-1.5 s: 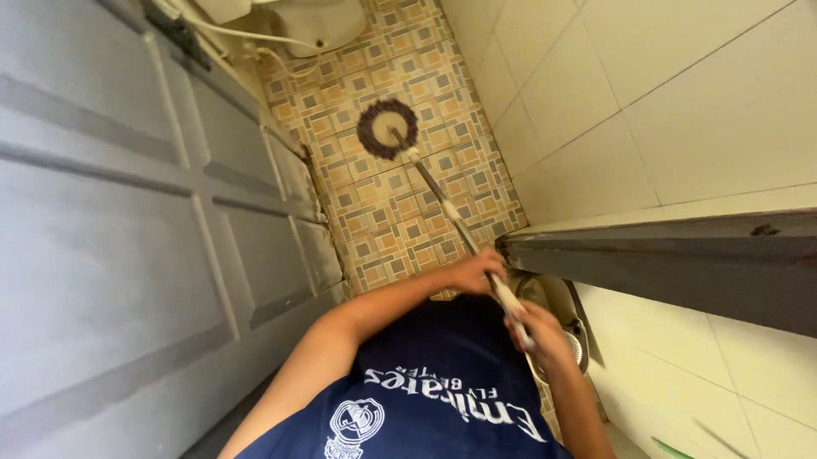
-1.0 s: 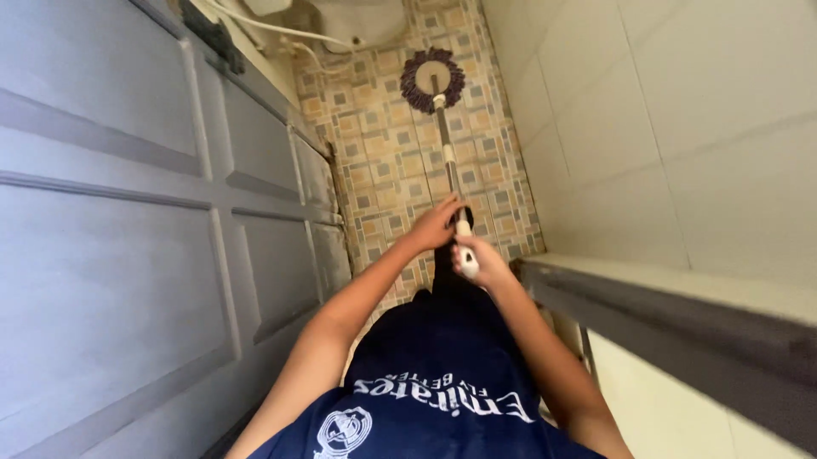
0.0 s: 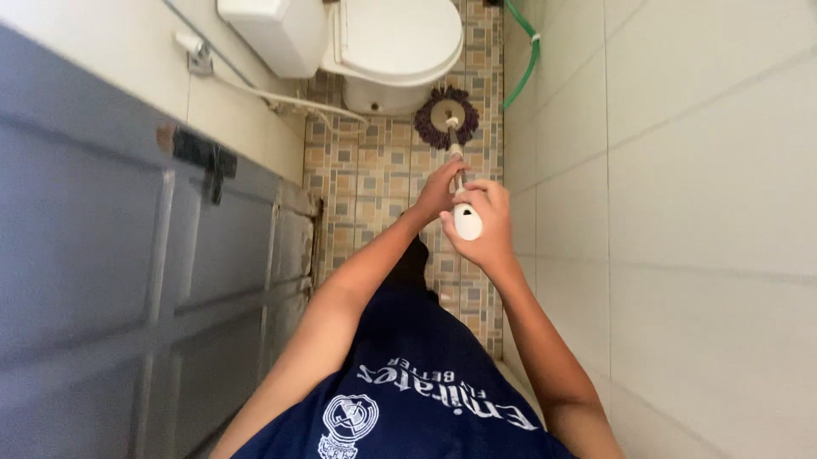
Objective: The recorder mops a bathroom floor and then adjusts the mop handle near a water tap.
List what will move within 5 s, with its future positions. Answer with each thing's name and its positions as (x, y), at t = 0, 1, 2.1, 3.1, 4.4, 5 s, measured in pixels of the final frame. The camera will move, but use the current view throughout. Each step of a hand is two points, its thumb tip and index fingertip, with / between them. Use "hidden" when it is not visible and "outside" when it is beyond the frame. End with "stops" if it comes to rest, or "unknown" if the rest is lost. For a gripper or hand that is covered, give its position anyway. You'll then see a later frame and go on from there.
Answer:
spin mop with purple head and white-gripped metal handle: (456, 156) (391, 3) (349, 147) (354, 171) (504, 386) outside
blue spray can with orange cap: hidden outside outside (284, 80) (372, 321) (361, 427)
left hand: (468, 192)/(469, 164) (413, 32)/(401, 34) (368, 121)/(364, 132) (335, 164)/(348, 169) (484, 375)/(491, 374) outside/(498, 457)
right hand: (443, 210)/(457, 197) outside (355, 9)/(341, 6) (295, 88)/(275, 82) (385, 331)/(373, 344) (364, 424)/(358, 439)

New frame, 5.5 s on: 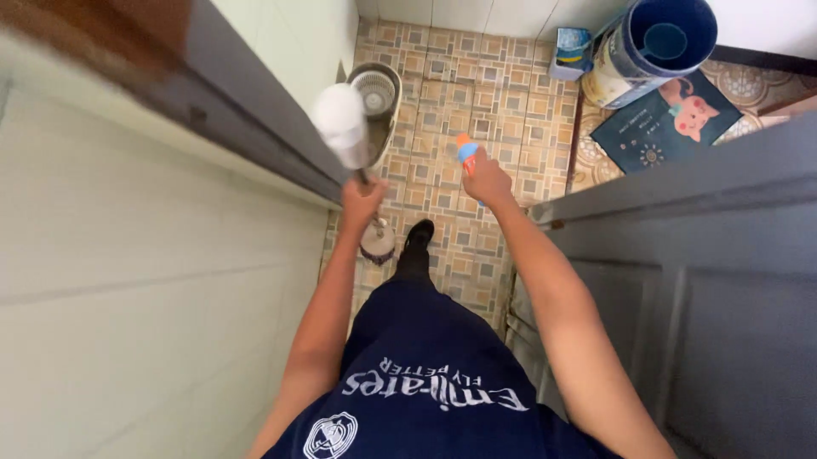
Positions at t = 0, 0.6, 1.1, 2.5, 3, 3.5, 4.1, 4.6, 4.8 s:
spin mop with purple head and white-gripped metal handle: (363, 181) (428, 104) (453, 125) (390, 248) (426, 333) outside outside outside outside
blue spray can with orange cap: (470, 158) (522, 142) (530, 164) (482, 319) (471, 382) outside outside outside outside
left hand: (385, 182)/(378, 192) (446, 110)/(437, 118) (471, 132)/(450, 138) (409, 252)/(402, 252) (430, 333)/(425, 329) outside outside outside outside
right hand: (466, 169)/(478, 157) (505, 150)/(517, 150) (517, 160)/(524, 165) (474, 301)/(480, 304) (467, 360)/(471, 361) outside outside outside outside

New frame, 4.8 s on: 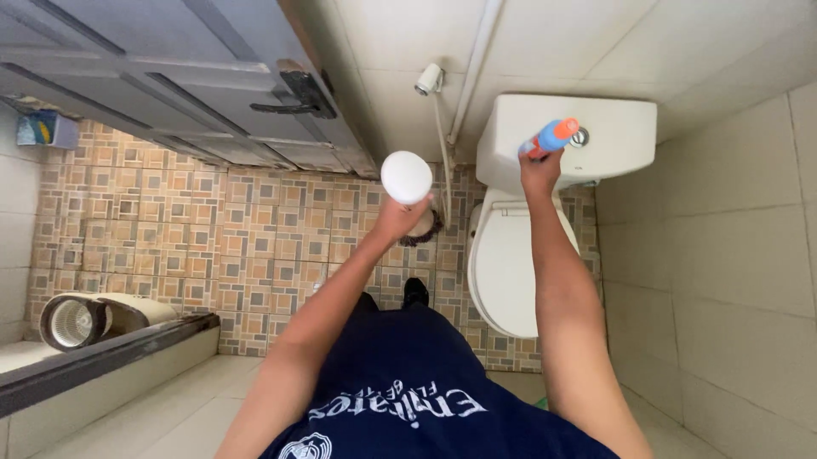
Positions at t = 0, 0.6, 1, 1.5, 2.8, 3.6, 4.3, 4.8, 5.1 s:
spin mop with purple head and white-gripped metal handle: (410, 201) (381, 230) (298, 228) (204, 267) (273, 282) (234, 278) (158, 275) (32, 230) (41, 214)
left hand: (430, 198)/(429, 191) (409, 217)/(409, 201) (326, 225)/(319, 219) (266, 253)/(262, 245) (361, 293)/(352, 278) (326, 280)/(318, 280) (249, 281)/(240, 279) (119, 238)/(98, 224) (145, 215)/(138, 206)
right hand: (521, 147)/(547, 137) (406, 202)/(391, 199) (283, 211)/(281, 239) (234, 262)/(221, 268) (368, 300)/(358, 283) (315, 289)/(313, 283) (231, 287)/(240, 284) (103, 237)/(105, 238) (116, 207)/(127, 212)

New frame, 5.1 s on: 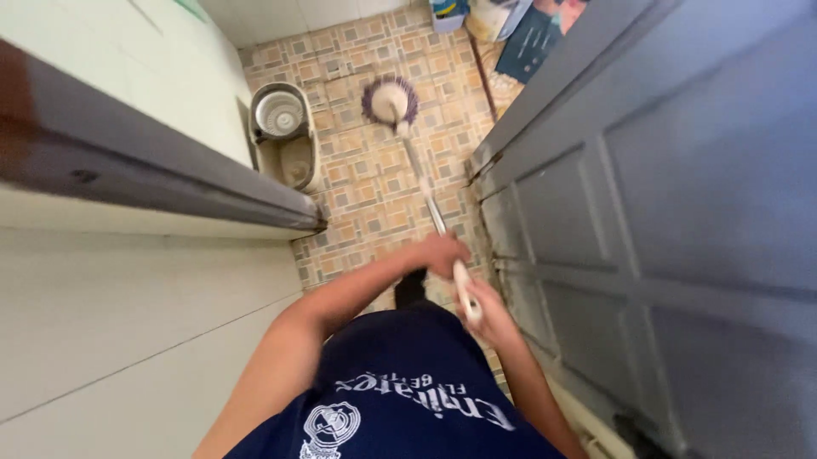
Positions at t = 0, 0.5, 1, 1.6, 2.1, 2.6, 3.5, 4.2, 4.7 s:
spin mop with purple head and white-gripped metal handle: (426, 187) (404, 120) (419, 137) (371, 26) outside outside outside outside outside
left hand: (457, 277)/(462, 265) (435, 195)/(434, 170) (458, 226)/(459, 213) (403, 92)/(404, 84) (439, 15)/(428, 11) outside outside outside outside
right hand: (468, 281)/(460, 277) (428, 191)/(423, 185) (479, 219)/(469, 218) (384, 73)/(400, 61) outside outside outside outside outside

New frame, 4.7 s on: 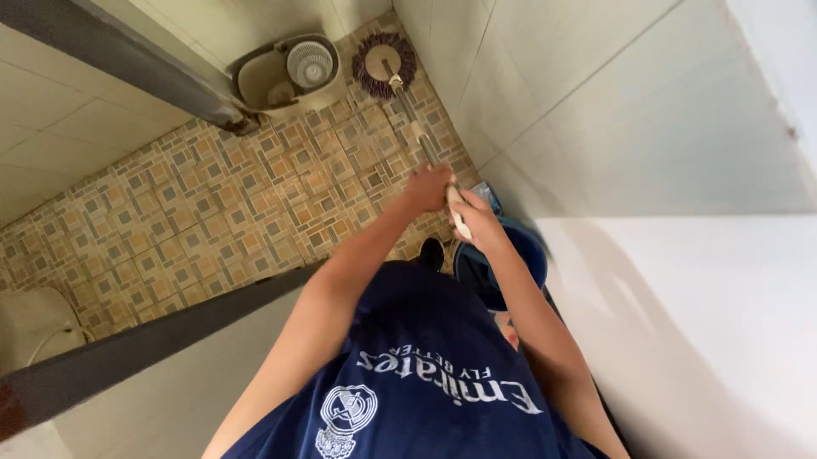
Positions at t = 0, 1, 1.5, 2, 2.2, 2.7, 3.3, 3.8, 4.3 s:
spin mop with purple head and white-gripped metal handle: (420, 133) (406, 280) (378, 269) (438, 406) (424, 380) (427, 382) (336, 269) (354, 235) (298, 167)
left hand: (447, 202)/(450, 178) (445, 370)/(440, 354) (389, 312)/(398, 302) outside (465, 434)/(459, 429) (473, 442)/(471, 434) (376, 301)/(371, 294) (418, 262)/(415, 253) (356, 181)/(347, 171)
right hand: (451, 202)/(456, 191) (445, 381)/(441, 360) (375, 345)/(384, 320) outside outside/(455, 441) outside/(479, 447) (376, 358)/(371, 313) (445, 303)/(435, 260) (379, 198)/(369, 180)

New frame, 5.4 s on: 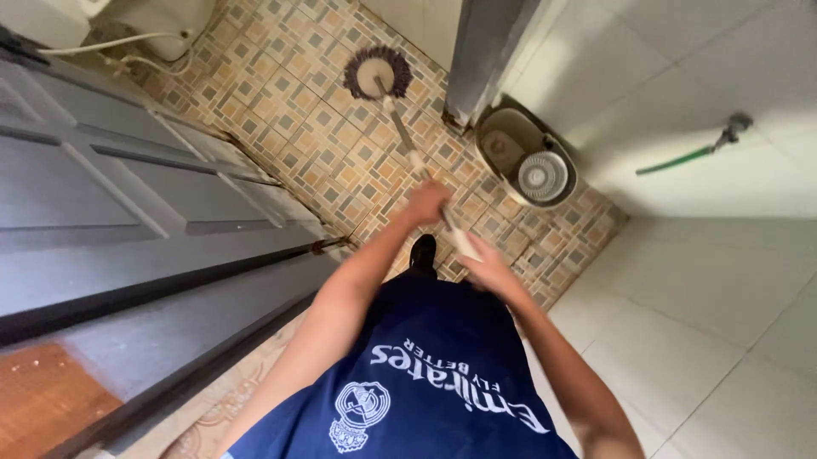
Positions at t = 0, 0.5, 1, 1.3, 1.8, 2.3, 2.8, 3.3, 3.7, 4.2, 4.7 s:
spin mop with purple head and white-gripped metal handle: (416, 161) (445, 166) (445, 161) (415, 146) (320, 79) (292, 57) outside outside outside outside outside
left hand: (445, 214)/(446, 203) (504, 209)/(498, 179) (494, 212)/(497, 183) (467, 191)/(464, 173) (394, 143)/(387, 120) (355, 114)/(345, 81) (327, 54)/(315, 9) outside outside outside outside
right hand: (456, 256)/(462, 232) (519, 229)/(511, 204) (527, 223)/(518, 206) (490, 217)/(482, 192) (390, 141)/(390, 144) (354, 126)/(352, 112) (354, 37)/(353, 41) outside outside outside outside

